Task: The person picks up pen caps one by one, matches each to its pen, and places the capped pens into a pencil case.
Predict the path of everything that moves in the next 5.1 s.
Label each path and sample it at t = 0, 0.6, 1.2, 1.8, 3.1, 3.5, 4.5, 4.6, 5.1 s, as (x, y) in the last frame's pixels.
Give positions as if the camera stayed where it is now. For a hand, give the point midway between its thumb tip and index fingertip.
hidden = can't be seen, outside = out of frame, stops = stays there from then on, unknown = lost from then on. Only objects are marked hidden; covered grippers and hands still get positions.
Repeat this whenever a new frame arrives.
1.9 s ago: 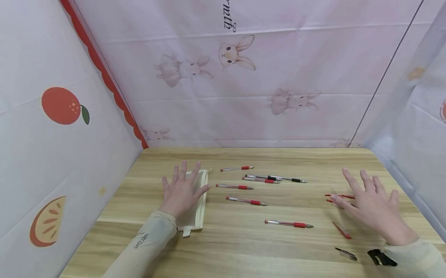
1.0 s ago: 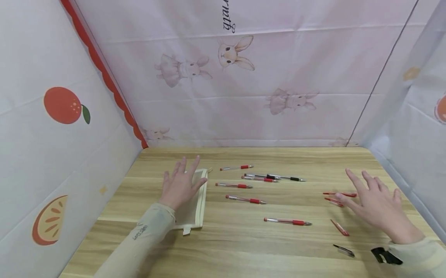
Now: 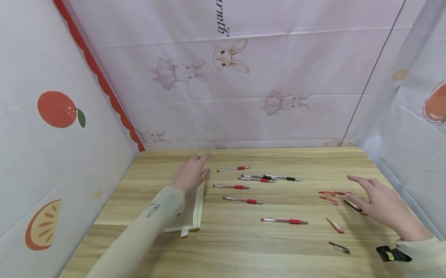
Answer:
red gel pen with clear barrel: (233, 168) (233, 168) (233, 168) (233, 168) (237, 168) (236, 168) (233, 170) (234, 170) (233, 179)
left hand: (208, 162) (211, 160) (214, 159) (221, 162) (226, 166) (226, 167) (222, 172) (222, 173) (221, 181)
right hand: (343, 185) (347, 188) (353, 190) (360, 196) (368, 198) (370, 199) (356, 194) (355, 193) (348, 192)

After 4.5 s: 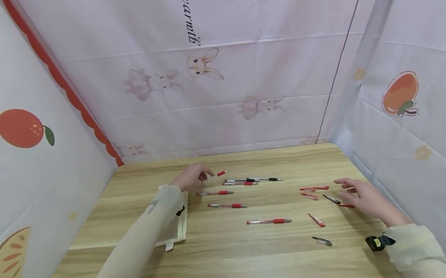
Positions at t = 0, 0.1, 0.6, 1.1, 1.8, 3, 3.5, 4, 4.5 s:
red gel pen with clear barrel: (215, 175) (216, 176) (215, 184) (215, 193) (215, 201) (214, 204) (215, 203) stops
red pen cap: (321, 188) (321, 188) (321, 188) (321, 188) (320, 188) (321, 187) (309, 188) (297, 196) (285, 201)
left hand: (205, 179) (204, 180) (204, 188) (202, 196) (203, 202) (201, 206) (205, 206) stops
right hand: (332, 187) (331, 187) (325, 186) (321, 188) (321, 188) (322, 188) (310, 189) (299, 195) (286, 199)

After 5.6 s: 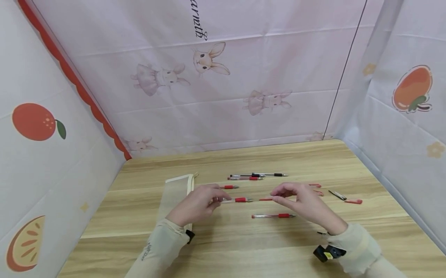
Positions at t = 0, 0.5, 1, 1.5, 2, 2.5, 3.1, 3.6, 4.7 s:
red gel pen with clear barrel: (233, 201) (239, 204) (241, 207) (242, 208) (242, 208) (243, 209) (243, 207) (240, 201) (224, 182)
red pen cap: (266, 199) (261, 203) (257, 207) (257, 208) (255, 207) (256, 208) (256, 207) (255, 203) (238, 181)
left hand: (223, 202) (229, 205) (231, 207) (232, 206) (232, 207) (232, 208) (231, 206) (229, 201) (214, 183)
right hand: (269, 198) (264, 202) (260, 205) (259, 206) (259, 206) (258, 207) (259, 208) (261, 204) (271, 202)

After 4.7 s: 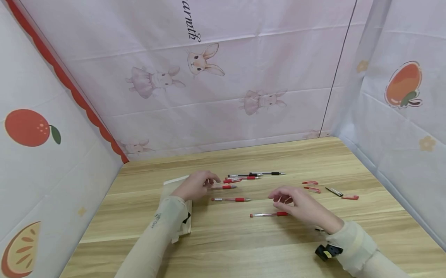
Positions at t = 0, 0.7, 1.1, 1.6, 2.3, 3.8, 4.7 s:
red gel pen with clear barrel: (222, 182) (215, 173) (216, 173) (215, 171) (218, 172) stops
red pen cap: (236, 181) (228, 171) (228, 170) (228, 168) (231, 169) stops
left hand: (212, 184) (208, 177) (207, 174) (208, 173) (209, 174) (211, 174) (214, 188)
right hand: (268, 201) (276, 201) (279, 201) (281, 201) (281, 201) (279, 202) (283, 200)

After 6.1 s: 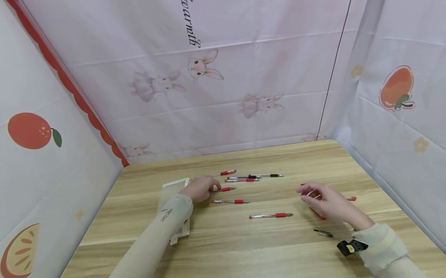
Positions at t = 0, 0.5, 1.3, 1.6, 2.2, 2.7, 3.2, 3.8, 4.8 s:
red pen cap: (311, 190) (311, 190) (311, 190) (311, 190) (311, 190) (310, 190) (310, 190) (310, 189) (295, 186)
right hand: (295, 194) (302, 192) (316, 188) (314, 191) (313, 194) (312, 193) (311, 192) (311, 193) (296, 190)

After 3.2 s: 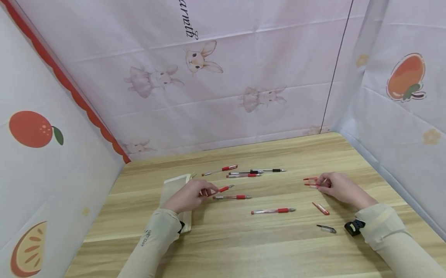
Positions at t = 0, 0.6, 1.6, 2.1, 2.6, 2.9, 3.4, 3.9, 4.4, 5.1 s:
red gel pen with clear barrel: (217, 192) (216, 191) (219, 190) (224, 190) (227, 191) (229, 192) (233, 194) (235, 196) stops
red pen cap: (313, 185) (313, 185) (298, 182) (285, 185) (274, 186) (269, 187) (263, 189) (258, 192) (255, 194) (253, 195)
left hand: (209, 194) (208, 194) (211, 192) (216, 193) (218, 193) (219, 194) (223, 195) (227, 199) stops
right hand: (314, 188) (314, 188) (299, 186) (287, 188) (277, 190) (272, 190) (267, 192) (261, 194) (258, 196) (256, 197)

